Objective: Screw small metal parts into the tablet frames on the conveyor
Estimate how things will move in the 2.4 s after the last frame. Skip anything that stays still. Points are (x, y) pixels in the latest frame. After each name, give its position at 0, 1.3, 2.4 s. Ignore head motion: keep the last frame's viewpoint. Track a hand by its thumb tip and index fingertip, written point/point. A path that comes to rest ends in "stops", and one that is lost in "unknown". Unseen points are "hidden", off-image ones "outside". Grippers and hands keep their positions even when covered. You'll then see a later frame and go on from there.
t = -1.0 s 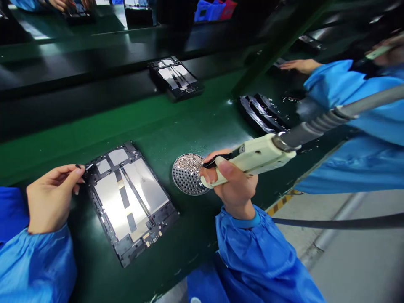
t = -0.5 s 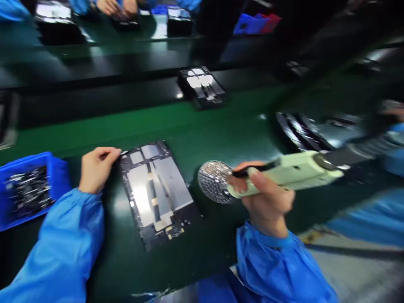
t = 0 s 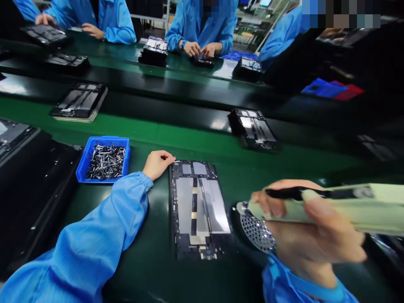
cream electric screwdriver: (331, 208) (229, 131) (207, 131)
right hand: (291, 186)/(267, 185) (199, 125)/(195, 137) (189, 121)/(188, 132)

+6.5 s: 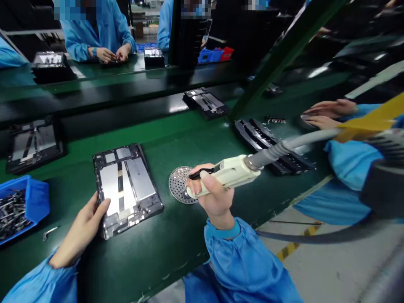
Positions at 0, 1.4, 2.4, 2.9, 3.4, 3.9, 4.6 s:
cream electric screwdriver: (226, 175) (198, 173) (118, 215) (213, 180) (231, 170) (229, 167) hidden
small metal bracket: (50, 231) (65, 228) (120, 205) (130, 201) (116, 177) (100, 173) (93, 164)
left hand: (111, 196)/(107, 187) (59, 232)/(55, 234) (143, 196)/(142, 198) (141, 197)/(140, 201) (115, 180)/(112, 179) (97, 173)/(94, 174) (101, 160)/(102, 165)
right hand: (200, 171)/(194, 173) (178, 173)/(178, 175) (98, 222)/(111, 219) (197, 180)/(183, 179) (209, 164)/(204, 166) (206, 161)/(202, 165) unknown

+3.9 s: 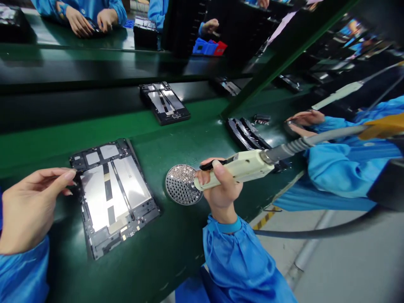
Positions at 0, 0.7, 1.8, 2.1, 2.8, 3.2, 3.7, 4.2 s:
cream electric screwdriver: (239, 169) hidden (46, 124) (42, 125) (288, 170) (236, 177) (235, 170) (235, 173)
black and silver tablet frame: (115, 194) (115, 194) (115, 194) (115, 194) (97, 166) (30, 112) outside outside
black and silver tablet frame: (164, 102) (164, 102) (164, 102) (164, 102) (164, 102) (164, 102) (110, 108) (103, 111)
small metal bracket: (77, 173) (67, 160) (68, 163) (70, 162) hidden hidden hidden hidden
left hand: (73, 173)/(69, 173) (78, 155)/(79, 161) (86, 160)/(88, 160) (85, 161)/(88, 161) (113, 196)/(122, 173) (62, 136)/(60, 123) (102, 114)/(92, 121) (85, 109)/(74, 103)

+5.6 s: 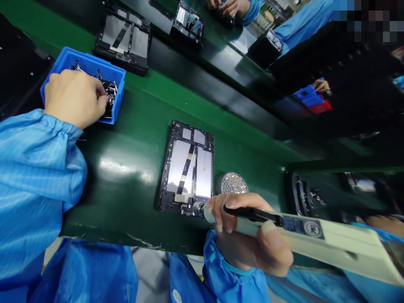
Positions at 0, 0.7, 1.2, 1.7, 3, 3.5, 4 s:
cream electric screwdriver: (303, 234) (364, 257) (308, 229) outside (336, 223) (369, 171) (225, 77)
small metal bracket: hidden hidden (112, 87) (195, 179) (177, 117) (173, 121) (173, 122)
left hand: (107, 96)/(100, 95) (98, 91)/(93, 83) (110, 85)/(107, 79) (194, 180)/(193, 184) (176, 115)/(169, 115) (170, 119)/(169, 121) (169, 121)/(171, 123)
right hand: (263, 227)/(231, 208) (336, 261)/(279, 219) (285, 230)/(245, 206) outside/(345, 219) (315, 203)/(289, 196) (324, 152)/(286, 148) (207, 55)/(198, 76)

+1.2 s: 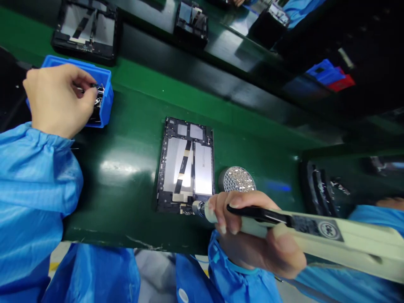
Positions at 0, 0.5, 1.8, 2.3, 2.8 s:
cream electric screwdriver: (306, 231) outside (354, 218) (385, 159) (211, 65)
small metal bracket: (99, 91) (193, 177) (170, 114) (167, 119) (168, 120)
left hand: (96, 89)/(93, 83) (191, 178)/(191, 182) (168, 112)/(161, 112) (164, 117)/(163, 119) (163, 118)/(166, 121)
right hand: (280, 232)/(237, 206) outside/(358, 217) (327, 196)/(296, 190) (325, 140)/(282, 138) (188, 44)/(182, 68)

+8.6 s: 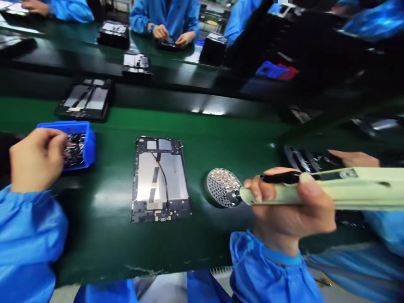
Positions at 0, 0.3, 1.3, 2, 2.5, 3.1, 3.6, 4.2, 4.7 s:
cream electric screwdriver: (325, 189) (208, 201) (339, 203) (312, 189) (296, 184) (233, 141) (150, 99) (140, 105) (194, 92)
small metal bracket: hidden (124, 162) (178, 184) (158, 152) (143, 137) (139, 141) stops
right hand: (292, 177)/(261, 175) (178, 201)/(168, 195) (324, 197)/(278, 186) (280, 175)/(265, 177) (267, 174)/(256, 177) (206, 136)/(195, 143) (129, 90)/(133, 103) (119, 99)/(126, 112) (177, 86)/(163, 102)

